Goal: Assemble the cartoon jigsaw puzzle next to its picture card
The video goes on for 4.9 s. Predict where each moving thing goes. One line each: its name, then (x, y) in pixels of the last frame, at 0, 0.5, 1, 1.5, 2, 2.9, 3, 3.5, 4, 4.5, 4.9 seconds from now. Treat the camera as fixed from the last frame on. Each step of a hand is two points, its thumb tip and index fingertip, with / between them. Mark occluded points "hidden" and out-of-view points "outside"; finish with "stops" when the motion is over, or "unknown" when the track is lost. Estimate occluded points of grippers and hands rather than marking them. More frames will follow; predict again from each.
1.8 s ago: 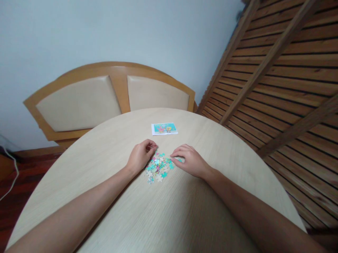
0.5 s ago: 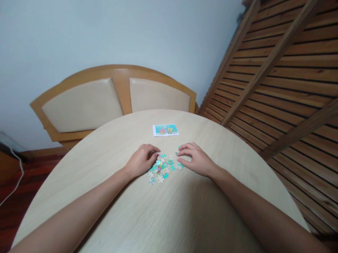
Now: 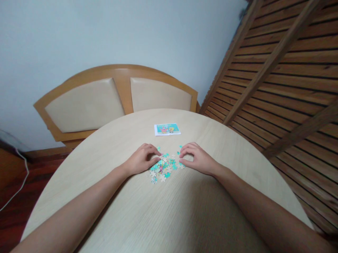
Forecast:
left hand: (160, 159)/(162, 157) (161, 161)/(162, 159) (160, 156)/(161, 156) (160, 158)/(160, 158) (162, 159)/(162, 160) (155, 150)/(155, 151) (153, 151)/(155, 152) (159, 157)/(162, 157) (159, 155)/(158, 157) (153, 152)/(154, 154) (158, 153)/(160, 154)
right hand: (179, 161)/(181, 160) (183, 166)/(182, 162) (182, 162)/(181, 161) (181, 159)/(181, 159) (175, 161)/(172, 159) (174, 156)/(172, 158) (176, 154)/(173, 154) (185, 151)/(183, 152) (175, 160)/(173, 156) (175, 158)/(173, 157) (177, 154)/(175, 155)

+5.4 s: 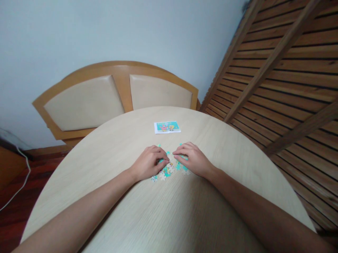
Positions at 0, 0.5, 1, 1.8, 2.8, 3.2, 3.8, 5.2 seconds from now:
left hand: (168, 162)/(170, 163) (155, 146)/(156, 148) (150, 150)/(151, 152) (158, 165)/(157, 165) (150, 164)/(152, 163) (151, 166)/(150, 168) (154, 158)/(155, 161) (164, 167)/(164, 171)
right hand: (174, 156)/(172, 156) (173, 159)/(173, 162) (179, 161)/(182, 163) (185, 179)/(185, 179) (178, 178)/(179, 181) (178, 186)/(176, 184) (178, 172)/(175, 173) (170, 175)/(174, 174)

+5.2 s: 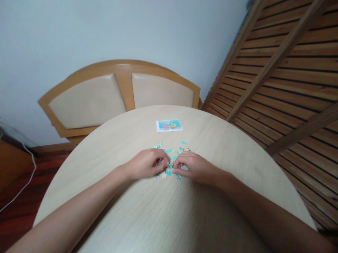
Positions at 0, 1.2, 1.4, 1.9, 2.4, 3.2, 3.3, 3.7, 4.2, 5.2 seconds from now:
pile of colorful jigsaw puzzle pieces: (170, 164) (164, 163) (164, 163) (164, 162) (165, 163) (163, 162) (163, 162) (163, 162) (165, 163) (171, 167)
left hand: (166, 164)/(166, 167) (149, 172)/(148, 167) (150, 173)/(150, 169) (147, 172)/(148, 170) (148, 171)/(147, 169) (151, 156)/(150, 154) (151, 156)/(150, 155) (151, 169)/(148, 166) (149, 174)/(148, 171) (166, 159)/(168, 162)
right hand: (172, 172)/(176, 171) (172, 170)/(168, 162) (173, 169)/(171, 166) (175, 162)/(175, 164) (179, 175)/(179, 179) (177, 177)/(169, 175) (177, 177)/(169, 176) (179, 177)/(168, 175) (175, 165)/(170, 162) (178, 160)/(175, 160)

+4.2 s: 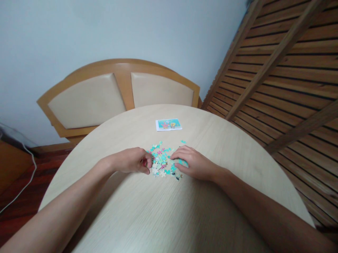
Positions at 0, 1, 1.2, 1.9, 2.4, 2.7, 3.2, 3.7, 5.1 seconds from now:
pile of colorful jigsaw puzzle pieces: (165, 162) (171, 166) (171, 166) (168, 163) (166, 158) (164, 160) (164, 159) (165, 157) (172, 162)
left hand: (149, 173)/(148, 170) (166, 158)/(168, 161) (168, 161)/(169, 164) (158, 170)/(158, 166) (154, 168)/(154, 168) (154, 164)/(152, 168) (153, 170)/(152, 170) (153, 174)/(154, 172) (170, 172)/(175, 169)
right hand: (175, 164)/(170, 161) (178, 159)/(175, 159) (178, 158)/(176, 159) (176, 162)/(177, 164) (170, 180)/(161, 171) (172, 174)/(168, 168) (170, 181)/(166, 176) (168, 178)/(168, 179) (176, 167)/(173, 149)

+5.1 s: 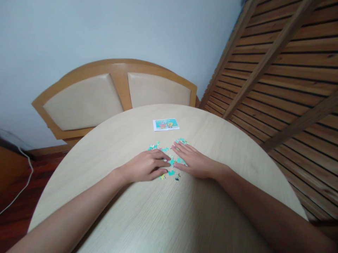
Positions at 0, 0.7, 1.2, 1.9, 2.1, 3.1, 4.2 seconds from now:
pile of colorful jigsaw puzzle pieces: (170, 162) (169, 161) (169, 161) (168, 162) (167, 159) (173, 153) (170, 156)
left hand: (167, 172)/(172, 169) (164, 172)/(168, 151) (164, 169)/(168, 151) (163, 154)/(164, 145) (155, 144)/(160, 141) (157, 149)/(162, 144) (159, 150)/(163, 146)
right hand: (173, 166)/(171, 148) (175, 157)/(170, 146) (174, 161)/(169, 149) (171, 155)/(166, 151) (162, 184)/(155, 166) (162, 184)/(156, 167) (165, 183)/(161, 157)

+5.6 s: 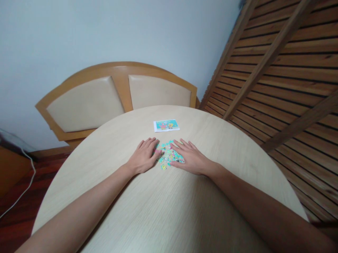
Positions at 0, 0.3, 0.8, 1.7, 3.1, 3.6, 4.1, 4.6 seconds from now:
left hand: (161, 150)/(159, 142) (156, 149)/(157, 140) (163, 164)/(161, 143) (163, 160)/(163, 145) (163, 162)/(166, 149) (163, 161)/(167, 149) (163, 160)/(162, 145) (165, 164)/(163, 145)
right hand: (170, 165)/(170, 145) (170, 165)/(170, 146) (167, 176)/(170, 146) (178, 152)/(175, 149) (175, 156)/(173, 157) (174, 158)/(172, 159) (178, 150)/(175, 147) (172, 168)/(172, 145)

